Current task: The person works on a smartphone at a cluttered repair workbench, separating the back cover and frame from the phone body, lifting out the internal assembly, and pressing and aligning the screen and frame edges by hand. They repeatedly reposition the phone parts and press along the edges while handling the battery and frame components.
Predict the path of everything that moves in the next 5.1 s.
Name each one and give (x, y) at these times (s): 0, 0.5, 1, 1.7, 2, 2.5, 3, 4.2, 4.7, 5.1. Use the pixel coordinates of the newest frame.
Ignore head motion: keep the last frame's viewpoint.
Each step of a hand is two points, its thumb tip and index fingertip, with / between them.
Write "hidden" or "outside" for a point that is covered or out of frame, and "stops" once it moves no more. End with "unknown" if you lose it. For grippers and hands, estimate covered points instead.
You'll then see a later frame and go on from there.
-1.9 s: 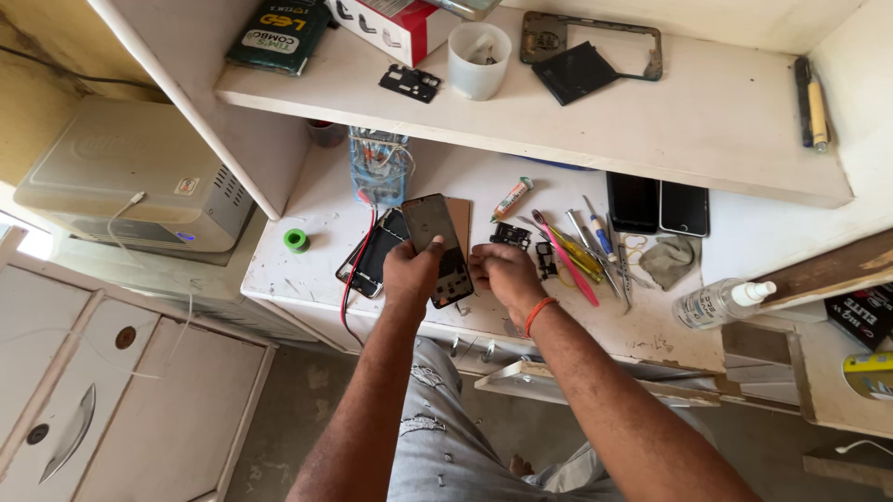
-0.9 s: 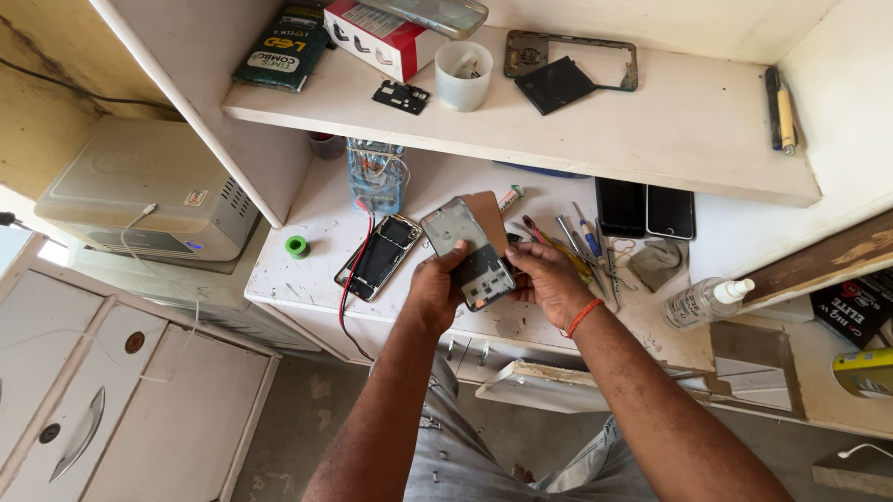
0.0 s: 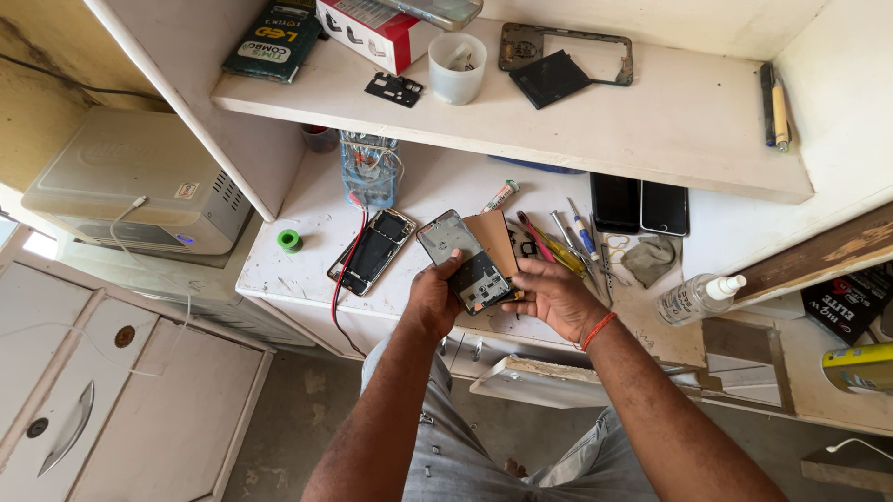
black phone display panel with copper backing: (494, 247) (492, 248) (478, 240) (484, 245) (516, 233) (493, 250) stops
left hand: (456, 250)/(466, 258) (452, 250)/(465, 256) (440, 251)/(459, 251) (455, 249)/(471, 251) (465, 253)/(477, 256) (448, 246)/(476, 250) (451, 247)/(481, 250) (451, 244)/(481, 251) (439, 243)/(480, 246) (442, 247)/(479, 247)
right hand: (520, 277)/(504, 269) (524, 282)/(504, 266) (515, 258)/(489, 257) (517, 265)/(505, 250) (536, 263)/(542, 230) (520, 278)/(518, 259) (516, 280)/(512, 264) (518, 276)/(515, 256) stops

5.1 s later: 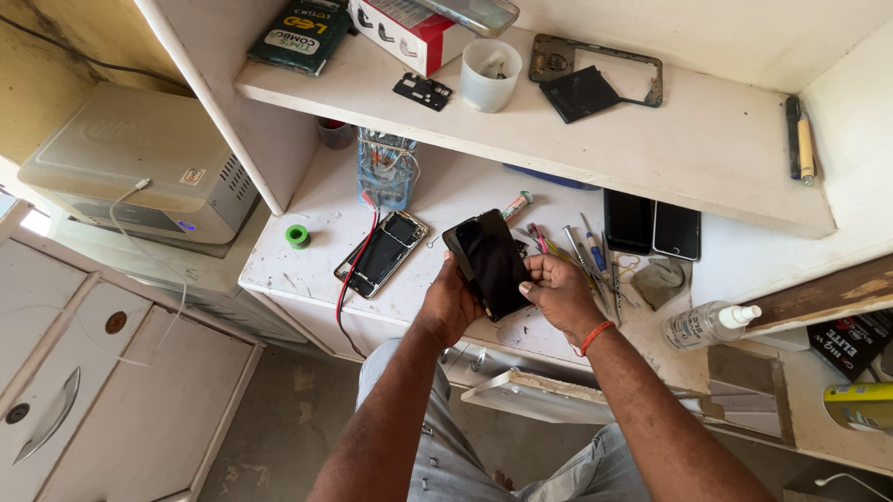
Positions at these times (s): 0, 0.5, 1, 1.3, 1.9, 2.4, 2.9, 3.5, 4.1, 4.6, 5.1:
black phone display panel with copper backing: (495, 265) (499, 262) (499, 263) (495, 264) (496, 264) (491, 264) (489, 266) (488, 267) (484, 268) (481, 269) (476, 268)
left hand: (448, 253)/(485, 256) (448, 252)/(485, 256) (448, 253)/(484, 257) (448, 252)/(485, 256) (450, 253)/(486, 255) (451, 252)/(491, 257) (451, 253)/(489, 258) (451, 253)/(488, 255) (474, 260)/(490, 263) (472, 261)/(488, 262) (453, 255)/(480, 261)
right hand: (523, 287)/(521, 267) (526, 287)/(524, 269) (527, 288)/(523, 272) (522, 287)/(521, 268) (523, 287)/(522, 268) (519, 285)/(517, 263) (518, 287)/(515, 265) (517, 288)/(515, 264) (511, 288)/(509, 263) (509, 288)/(511, 263) (504, 285)/(509, 275)

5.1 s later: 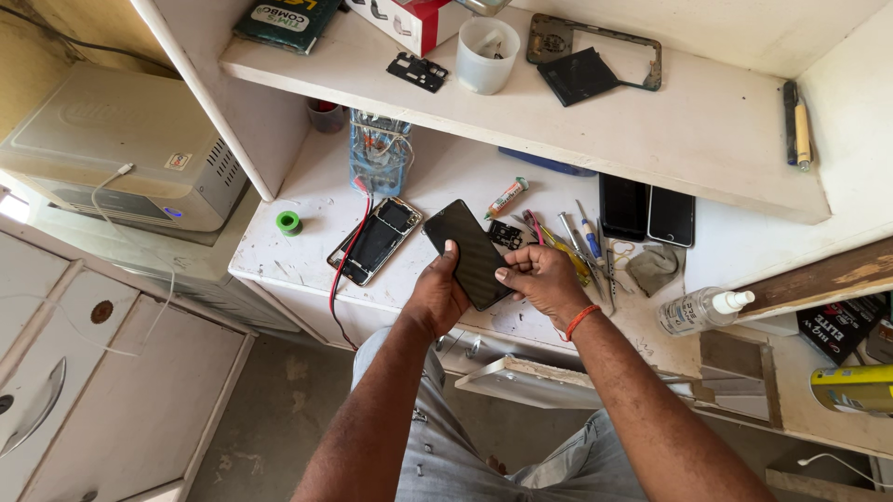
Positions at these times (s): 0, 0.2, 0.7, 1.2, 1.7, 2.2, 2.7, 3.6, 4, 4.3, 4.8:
smartphone body with metal midframe and battery: (470, 255) (472, 256) (470, 255) (476, 256) (485, 266) (489, 269) (492, 268) (494, 275) (494, 279) (488, 271) (485, 275)
black phone display panel with copper backing: (470, 255) (472, 256) (470, 255) (476, 256) (485, 266) (489, 269) (492, 268) (494, 275) (494, 279) (488, 271) (485, 275)
left hand: (448, 242)/(475, 248) (452, 242)/(474, 247) (451, 241)/(474, 248) (466, 251)/(480, 249) (472, 252)/(488, 253) (481, 256)/(497, 258) (484, 259)/(498, 258) (486, 259)/(498, 260) (475, 250)/(497, 257) (467, 249)/(490, 252) (452, 241)/(487, 249)
right hand: (498, 273)/(503, 263) (502, 274)/(503, 265) (506, 276)/(511, 283) (508, 281)/(518, 289) (486, 228)/(488, 234) (487, 214)/(485, 217) (487, 215)/(483, 214) (485, 221)/(484, 226) (483, 228)/(484, 228) (497, 214)/(485, 228) (490, 239)/(494, 240)

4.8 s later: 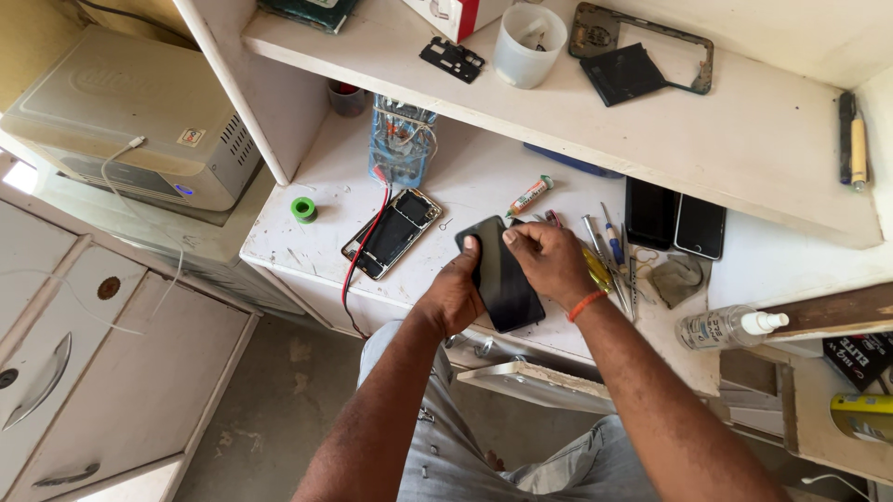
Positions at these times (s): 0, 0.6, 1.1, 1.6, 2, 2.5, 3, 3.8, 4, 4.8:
smartphone body with metal midframe and battery: (500, 273) (483, 262) (487, 268) (489, 272) (493, 270) (496, 273) (498, 273) (501, 263) (503, 262) (501, 221)
black phone display panel with copper backing: (500, 273) (483, 262) hidden hidden hidden hidden hidden hidden hidden hidden
left hand: (468, 236)/(503, 247) (446, 234)/(485, 236) (452, 241)/(482, 232) (453, 235)/(478, 227) (440, 233)/(472, 221) (450, 233)/(459, 219) (451, 230)/(467, 225) (499, 255)/(488, 247) (505, 259)/(499, 254) (484, 210)/(478, 223)
right hand: (507, 238)/(511, 238) (504, 294)/(514, 296) (507, 300)/(509, 282) (521, 317)/(510, 287) (552, 291)/(552, 273) (535, 294)/(534, 286) (537, 298)/(534, 291) (537, 292)/(539, 286) (540, 292)/(541, 286) (556, 242)/(547, 233)

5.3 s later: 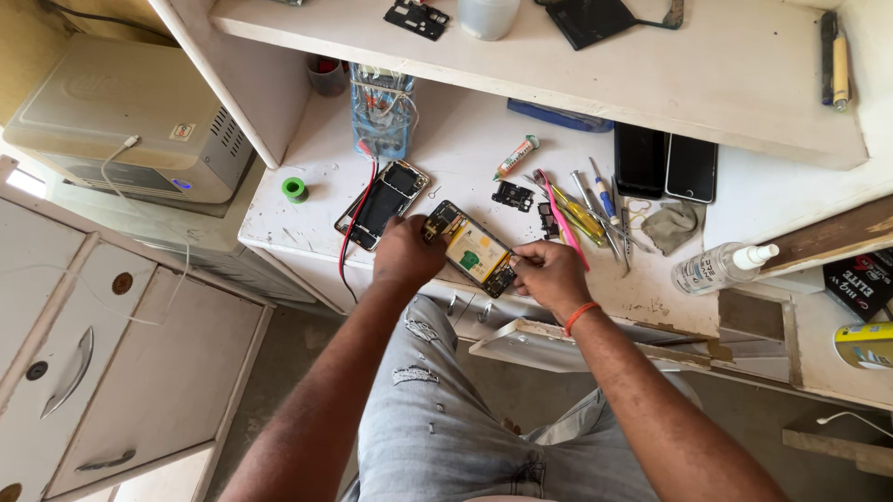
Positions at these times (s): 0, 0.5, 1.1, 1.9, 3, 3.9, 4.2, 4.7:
left hand: (447, 237)/(430, 230) (454, 229)/(430, 202) (456, 229)/(439, 207) (464, 233)/(437, 207) (464, 233)/(442, 209) (453, 234)/(440, 208) stops
right hand: (512, 262)/(511, 253) (519, 246)/(519, 241) (536, 253)/(531, 244) (527, 265)/(520, 251) (527, 259)/(535, 258) (543, 257)/(526, 250) (542, 250)/(527, 249) (496, 229)/(475, 216)

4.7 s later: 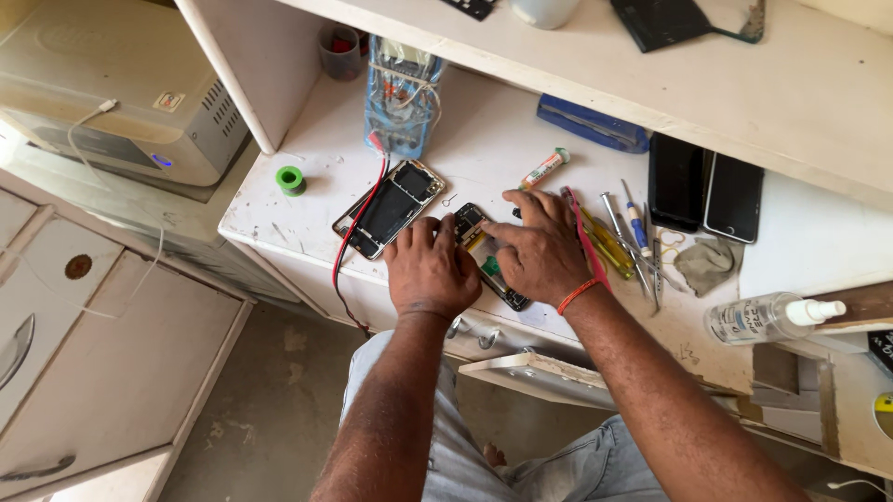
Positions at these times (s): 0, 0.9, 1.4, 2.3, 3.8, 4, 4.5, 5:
left hand: (460, 255)/(450, 219) (467, 262)/(450, 212) (457, 236)/(438, 203) (462, 235)/(437, 197) (476, 246)/(447, 197) (480, 248)/(442, 197) (497, 259)/(442, 195) (499, 258)/(446, 192)
right hand: (510, 247)/(487, 231) (489, 277)/(497, 238) (496, 278)/(502, 252) (499, 283)/(507, 263) (515, 276)/(516, 259) (504, 264)/(508, 247) (509, 240)/(505, 243) (505, 240)/(504, 245)

